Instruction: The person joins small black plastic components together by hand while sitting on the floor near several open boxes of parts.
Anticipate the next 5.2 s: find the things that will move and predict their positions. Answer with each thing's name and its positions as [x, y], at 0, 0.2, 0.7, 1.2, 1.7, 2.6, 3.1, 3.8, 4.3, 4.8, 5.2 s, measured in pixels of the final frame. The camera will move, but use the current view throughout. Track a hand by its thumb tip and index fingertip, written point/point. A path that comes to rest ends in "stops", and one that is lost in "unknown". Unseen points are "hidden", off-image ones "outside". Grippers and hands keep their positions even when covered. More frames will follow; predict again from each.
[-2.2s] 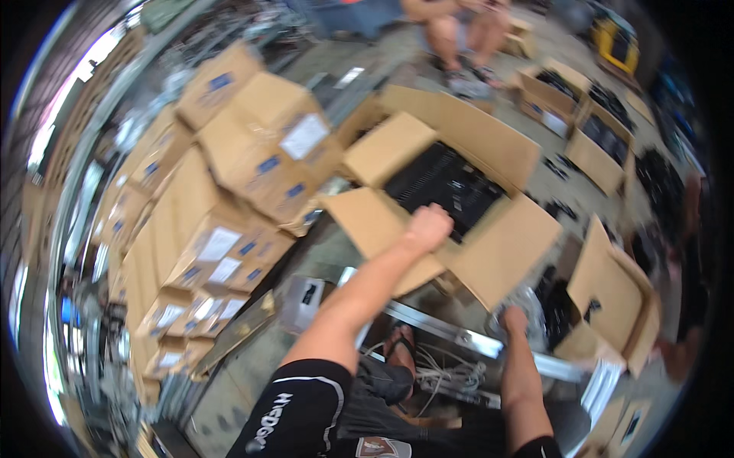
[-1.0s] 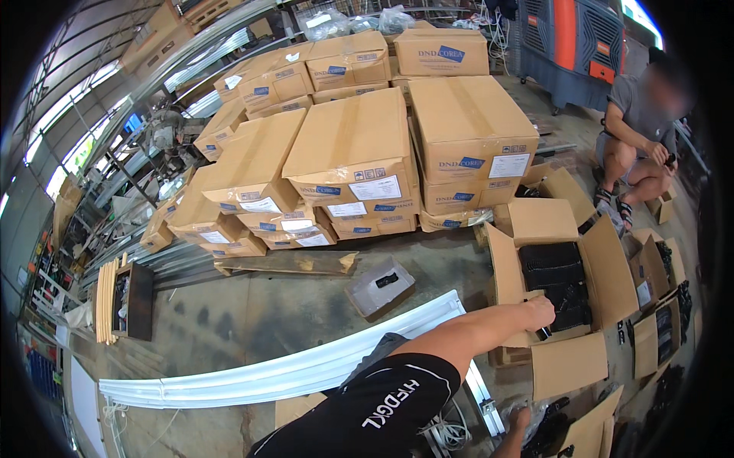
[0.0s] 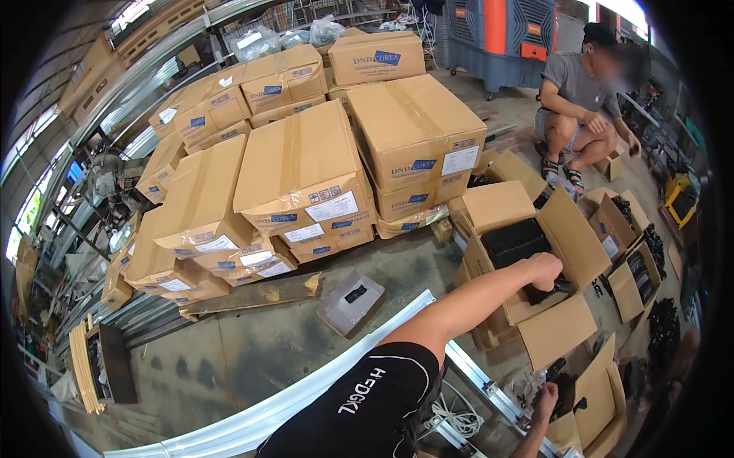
black tubular connector (two halves): [562, 285] [596, 303] [573, 366] [577, 376] [587, 380] [591, 379] [592, 379] [591, 379] [589, 380] [591, 381] [604, 365]
left hand: [546, 284]/[547, 282] [574, 307]/[575, 301] [561, 368]/[573, 360] [567, 377]/[576, 365] [562, 394]/[565, 381] [569, 397]/[573, 385] [572, 396]/[573, 380] [567, 400]/[570, 387] [561, 401]/[565, 393] [562, 402]/[567, 391] [573, 391]/[579, 381]
right hand: [545, 386]/[544, 386] [580, 370]/[582, 363] [601, 349]/[581, 350] [603, 357]/[584, 369] [607, 360]/[597, 372] [625, 364]/[603, 371] [630, 366]/[606, 368] [623, 364]/[606, 363] [625, 366]/[608, 369] stops

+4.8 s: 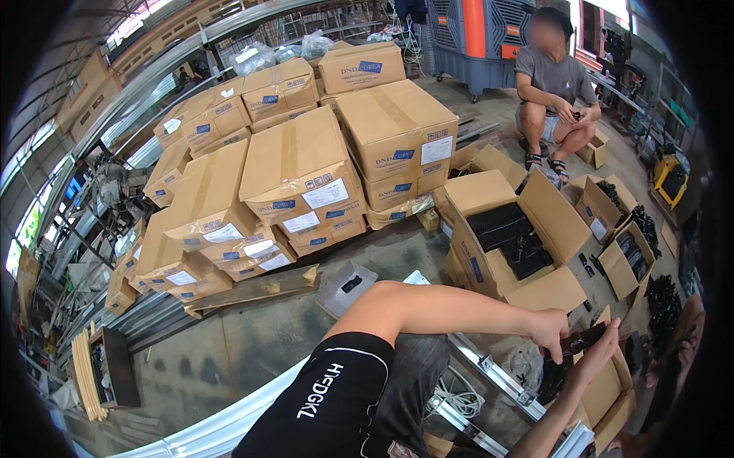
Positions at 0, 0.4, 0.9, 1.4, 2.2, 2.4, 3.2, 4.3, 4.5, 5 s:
black tubular connector (two halves): [583, 340] [593, 322] [581, 277] [583, 280] [589, 298] [588, 297] [588, 306] [581, 308] [578, 321] [572, 322]
left hand: [555, 363]/[560, 353] [565, 350]/[570, 341] [570, 308]/[577, 298] [569, 315]/[578, 300] [571, 322]/[585, 303] [570, 321]/[583, 303] [571, 321]/[582, 306] [561, 316]/[572, 296] [554, 323]/[567, 303] [550, 338]/[551, 330]
right hand: [620, 322]/[602, 329] [620, 324]/[604, 327] [578, 316]/[579, 303] [586, 316]/[586, 309] [591, 320]/[588, 315] [589, 321]/[587, 316] [583, 320]/[584, 316] [580, 317]/[580, 313] [580, 316]/[578, 314] [575, 321]/[573, 319]

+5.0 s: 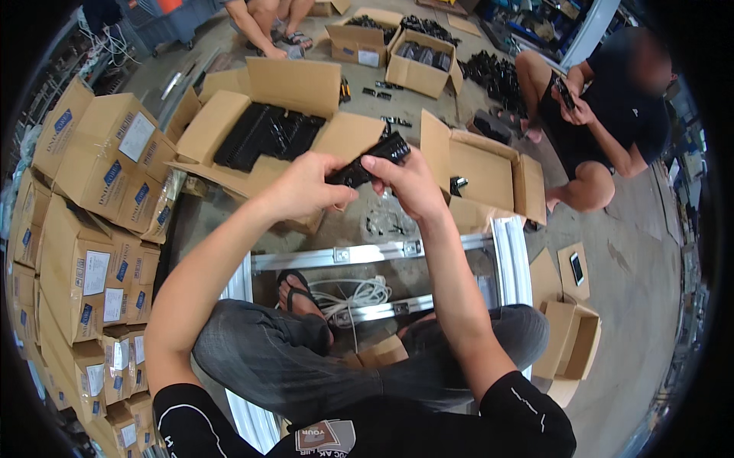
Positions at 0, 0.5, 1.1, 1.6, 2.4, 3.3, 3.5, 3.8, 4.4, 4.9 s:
black tubular connector (two halves): [368, 163] [366, 153] [340, 160] [329, 160] [373, 131] [375, 129] [378, 132] stops
left hand: [357, 198]/[354, 187] [368, 183]/[359, 185] [343, 182]/[331, 182] [330, 186]/[323, 178] [359, 163]/[348, 140] [361, 163]/[352, 140] stops
right hand: [367, 160]/[367, 158] [395, 162]/[386, 177] [369, 220]/[368, 219] [374, 211]/[377, 211] [368, 162]/[377, 158] [370, 163]/[379, 158] [371, 165]/[380, 158] [371, 166]/[380, 155] [373, 162]/[378, 162] [372, 160]/[379, 166]

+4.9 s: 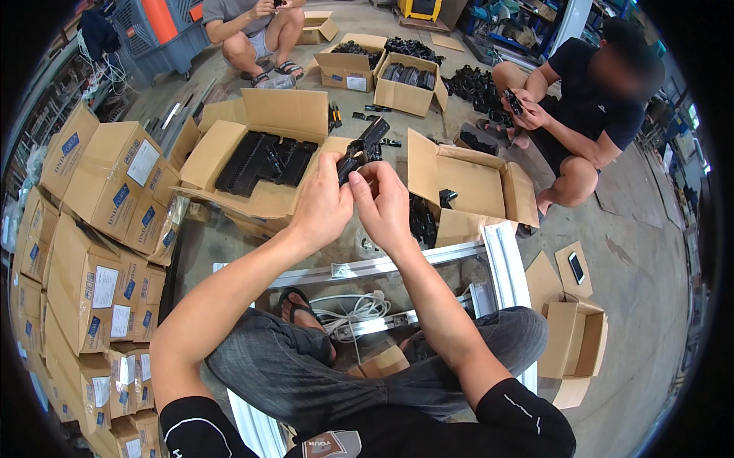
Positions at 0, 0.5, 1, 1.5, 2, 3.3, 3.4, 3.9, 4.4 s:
black tubular connector (two halves): [362, 150] [365, 153] [366, 155] [367, 155] [364, 152] [359, 192] [355, 193] [329, 210] [325, 205]
left hand: [349, 180]/[341, 161] [347, 181]/[339, 162] [348, 185]/[340, 165] [348, 186]/[342, 163] [346, 186]/[340, 163] [360, 210]/[349, 201] [350, 204]/[348, 210] [330, 206]/[333, 221] [328, 197]/[333, 215]
right hand: [356, 176]/[364, 181] [357, 176]/[363, 180] [360, 174]/[366, 183] [363, 173]/[366, 183] [364, 170]/[365, 183] [372, 157]/[360, 179] [374, 158]/[357, 179] [384, 246]/[387, 244] [383, 253]/[385, 251]

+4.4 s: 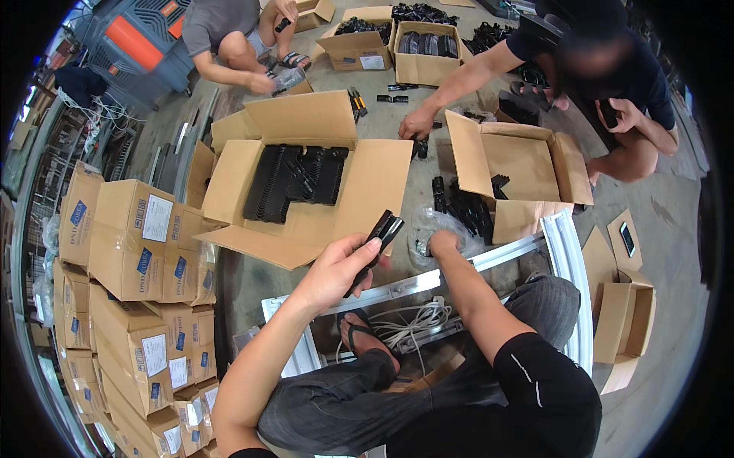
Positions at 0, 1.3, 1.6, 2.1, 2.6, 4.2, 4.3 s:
black tubular connector (two halves): [375, 246] [399, 234] [407, 240] [396, 248] [399, 248] [393, 229] [393, 230]
left hand: [377, 240]/[386, 253] [411, 223]/[407, 217] [413, 231]/[410, 226] [405, 245]/[400, 234] [413, 249]/[403, 236] [398, 233]/[397, 209] [401, 233]/[400, 209]
right hand: [437, 248]/[438, 244] [422, 195]/[414, 204] [413, 196]/[408, 208] [406, 204]/[406, 223] [411, 203]/[405, 218] [425, 206]/[417, 198] [423, 207]/[416, 199]

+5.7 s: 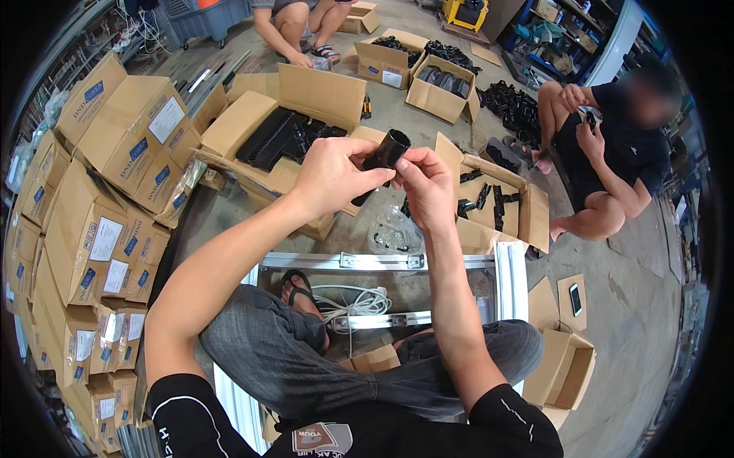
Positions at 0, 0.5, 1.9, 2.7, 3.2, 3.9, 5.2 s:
black tubular connector (two halves): [380, 164] [386, 167] [370, 181] [338, 191] [336, 191] [354, 184] [361, 150]
small metal nut: hidden hidden hidden hidden hidden [379, 193] [372, 158]
left hand: [387, 176]/[385, 158] [390, 181]/[387, 162] [384, 186]/[381, 183] [343, 196]/[349, 188] [342, 196]/[347, 187] [360, 191]/[360, 175] [360, 173]/[359, 147]
right hand: [403, 162]/[402, 158] [410, 165]/[408, 164] [397, 161]/[394, 159] [383, 229]/[382, 229] [374, 235]/[374, 236] [380, 199]/[385, 198] [375, 165]/[381, 160]

